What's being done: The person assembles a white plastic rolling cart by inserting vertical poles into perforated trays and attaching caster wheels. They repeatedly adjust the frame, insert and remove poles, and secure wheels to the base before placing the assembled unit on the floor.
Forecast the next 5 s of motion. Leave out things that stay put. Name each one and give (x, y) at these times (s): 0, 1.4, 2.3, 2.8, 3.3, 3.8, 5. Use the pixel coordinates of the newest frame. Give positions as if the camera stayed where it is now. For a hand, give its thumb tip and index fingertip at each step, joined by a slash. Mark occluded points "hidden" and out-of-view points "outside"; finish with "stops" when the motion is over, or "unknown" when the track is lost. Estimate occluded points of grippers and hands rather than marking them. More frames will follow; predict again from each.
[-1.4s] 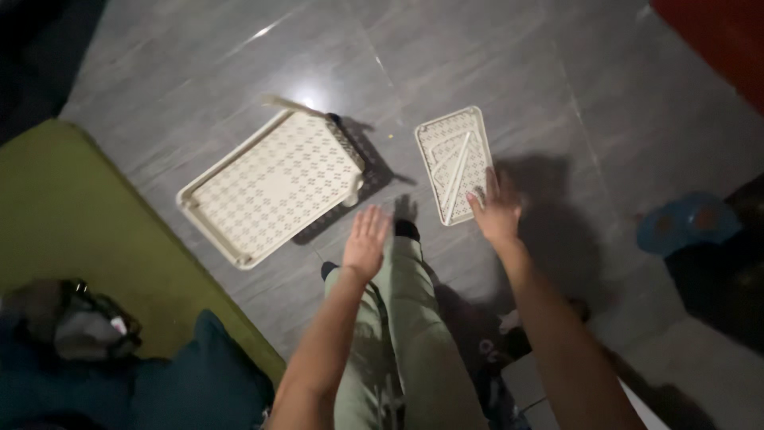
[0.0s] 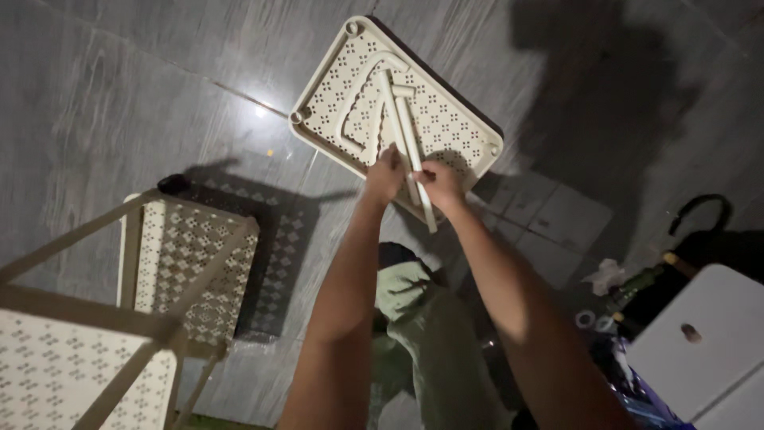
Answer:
white plastic pole: (417, 165) (154, 288) (135, 332) (156, 313) (78, 407) (127, 355) (228, 294)
left hand: (401, 162)/(392, 143) (232, 330)/(203, 308) (126, 378)/(138, 350) outside/(6, 426) outside (102, 371)/(117, 352) (307, 329)/(313, 315)
right hand: (413, 173)/(417, 166) (169, 325)/(164, 307) (87, 318)/(74, 287) (153, 313)/(190, 322) (121, 341)/(90, 325) (151, 390)/(97, 399) (237, 298)/(242, 291)

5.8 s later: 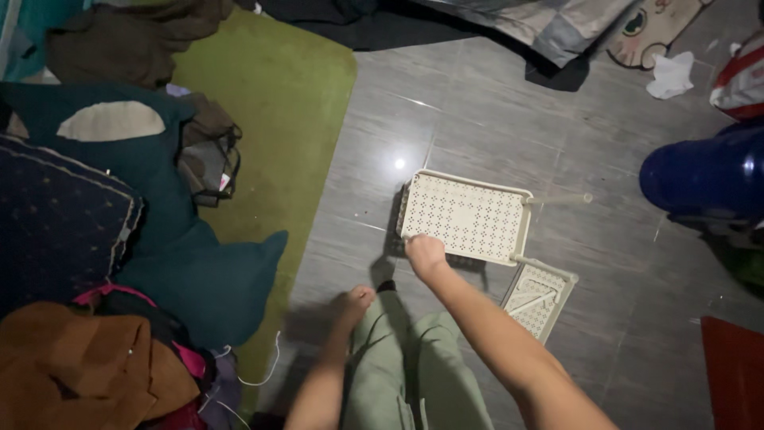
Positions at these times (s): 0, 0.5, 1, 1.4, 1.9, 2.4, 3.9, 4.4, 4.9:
white plastic cart frame: (466, 219) (465, 221) (377, 252) (364, 247) (369, 226) (382, 218) (401, 235) (386, 240) (380, 220)
white plastic pole: (414, 244) (432, 245) (468, 283) (495, 298) (503, 290) (541, 288) (545, 314) (531, 315) (518, 316)
left hand: (378, 284)/(380, 288) (380, 280)/(381, 282) (334, 233)/(344, 235) (342, 225)/(354, 239) (377, 197)/(376, 222) (376, 212)/(378, 234) (467, 271)/(449, 222) (446, 259)/(435, 226) (448, 267)/(438, 231)
right hand: (416, 255)/(416, 254) (439, 252)/(439, 246) (505, 300)/(494, 281) (522, 314)/(526, 302) (530, 309)/(533, 318) (536, 293)/(549, 289) (535, 317)/(550, 313) (511, 310)/(525, 312) (508, 309)/(513, 307)

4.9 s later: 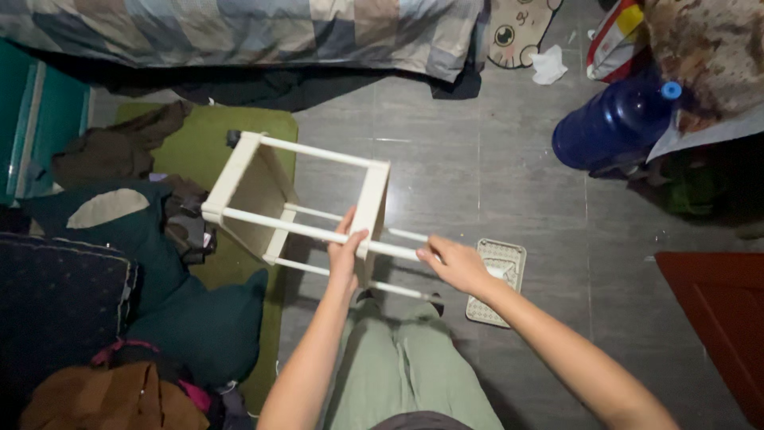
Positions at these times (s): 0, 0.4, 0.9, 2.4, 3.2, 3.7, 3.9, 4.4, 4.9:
white plastic cart frame: (304, 210) (312, 221) (305, 220) (317, 228) (317, 253) (323, 258) (320, 264) (317, 251) (317, 262)
white plastic pole: (436, 259) (446, 235) (444, 247) (454, 260) (449, 278) (448, 272) (444, 271) (437, 266) (443, 283)
left hand: (367, 234)/(357, 209) (368, 225)/(358, 202) (370, 231)/(364, 207) (316, 231)/(323, 254) (324, 251)/(329, 272) (386, 263)/(374, 245) (380, 267)/(371, 246) (365, 261)/(363, 242) (372, 269)/(375, 261)
right hand: (422, 254)/(433, 255) (434, 239)/(439, 230) (431, 245)/(445, 254) (428, 263)/(445, 260) (426, 277)/(440, 282) (419, 281)/(437, 278) (417, 282)/(436, 279) (416, 275)/(425, 268) (418, 288)/(438, 289)

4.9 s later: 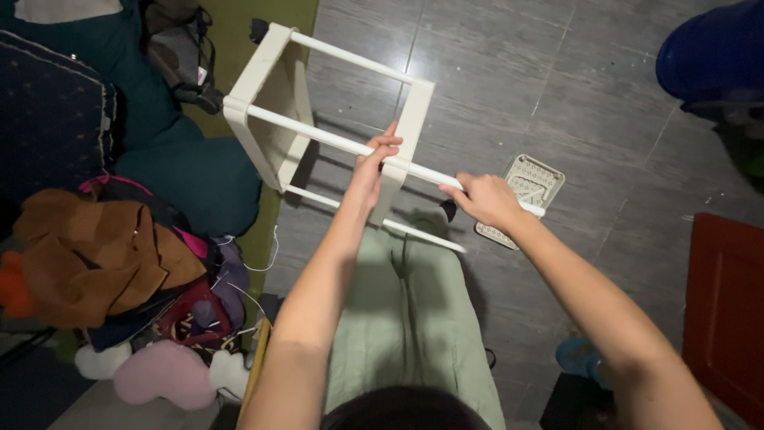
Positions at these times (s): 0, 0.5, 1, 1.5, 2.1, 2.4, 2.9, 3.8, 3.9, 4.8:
white plastic cart frame: (328, 129) (342, 116) (326, 132) (320, 132) (321, 154) (318, 126) (333, 130) (335, 153) (334, 156) (330, 113)
white plastic pole: (473, 189) (454, 208) (477, 174) (466, 188) (461, 198) (457, 202) (486, 158) (479, 189) (481, 189) (454, 202)
left hand: (393, 152)/(398, 144) (387, 159)/(390, 155) (382, 146)/(384, 141) (380, 154)/(383, 149) (376, 158)/(374, 155) (373, 159)/(372, 155) (388, 126)/(383, 124) (414, 148)/(398, 130) (415, 150)/(401, 129) (343, 149)/(361, 159)
right hand: (443, 188)/(463, 193) (436, 201)/(450, 217) (443, 175)/(453, 169) (434, 180)/(453, 188) (425, 183)/(444, 208) (425, 185)/(445, 206) (446, 158)/(464, 157) (449, 173)/(467, 197) (450, 175)/(469, 199) (423, 202)/(437, 189)

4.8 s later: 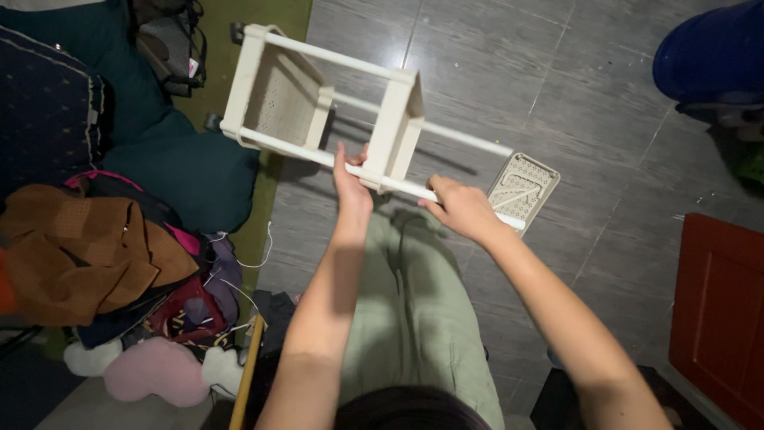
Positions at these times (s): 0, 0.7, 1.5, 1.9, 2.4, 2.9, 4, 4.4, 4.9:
white plastic cart frame: (325, 110) (312, 106) (316, 54) (304, 68) (309, 54) (313, 42) (338, 45) (335, 54) (363, 71)
white plastic pole: (451, 202) (445, 198) (437, 194) (456, 182) (442, 188) (427, 200) (436, 215) (447, 190) (436, 201)
left hand: (338, 146)/(356, 157) (326, 140)/(336, 162) (339, 117)/(345, 146) (331, 109)/(344, 136) (330, 105)/(336, 132) (325, 110)/(327, 139) (348, 109)/(347, 139) (335, 100)/(337, 130) (340, 101)/(335, 126)
right hand: (420, 202)/(434, 189) (423, 196)/(443, 199) (429, 192)/(439, 210) (449, 185)/(467, 185) (435, 190)/(447, 200) (429, 200)/(430, 204) (444, 206)/(444, 230) (502, 198)/(492, 200) (477, 230)/(446, 234)

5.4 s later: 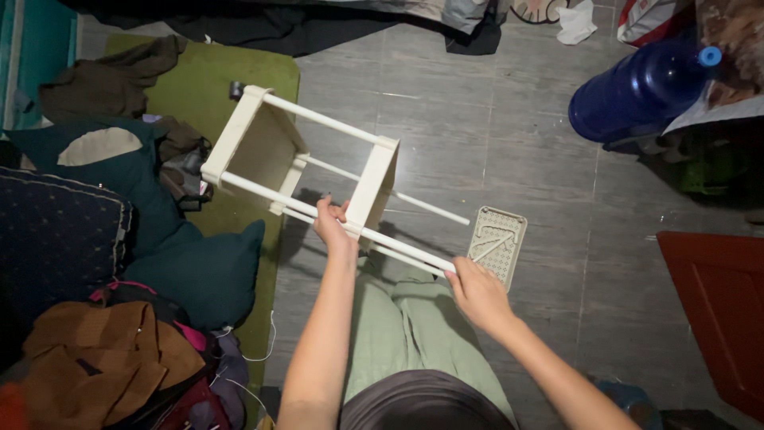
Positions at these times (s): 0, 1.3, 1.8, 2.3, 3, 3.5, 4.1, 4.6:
white plastic cart frame: (304, 167) (370, 150) (367, 161) (349, 193) (358, 184) (333, 190) (312, 157) (336, 195)
white plastic pole: (427, 258) (405, 289) (419, 283) (408, 278) (369, 288) (380, 301) (427, 275) (421, 262)
left hand: (326, 198)/(331, 218) (357, 179)/(351, 197) (327, 190)/(329, 217) (315, 211)/(319, 233) (304, 220)/(299, 239) (292, 232)/(290, 250) (323, 210)/(327, 232) (322, 213)/(321, 231)
right hand: (447, 275)/(458, 274) (418, 306)/(429, 332) (464, 271)/(456, 276) (496, 263)/(509, 267) (534, 225)/(534, 250) (513, 241)/(524, 236) (400, 287)/(404, 258) (475, 244)/(469, 230)

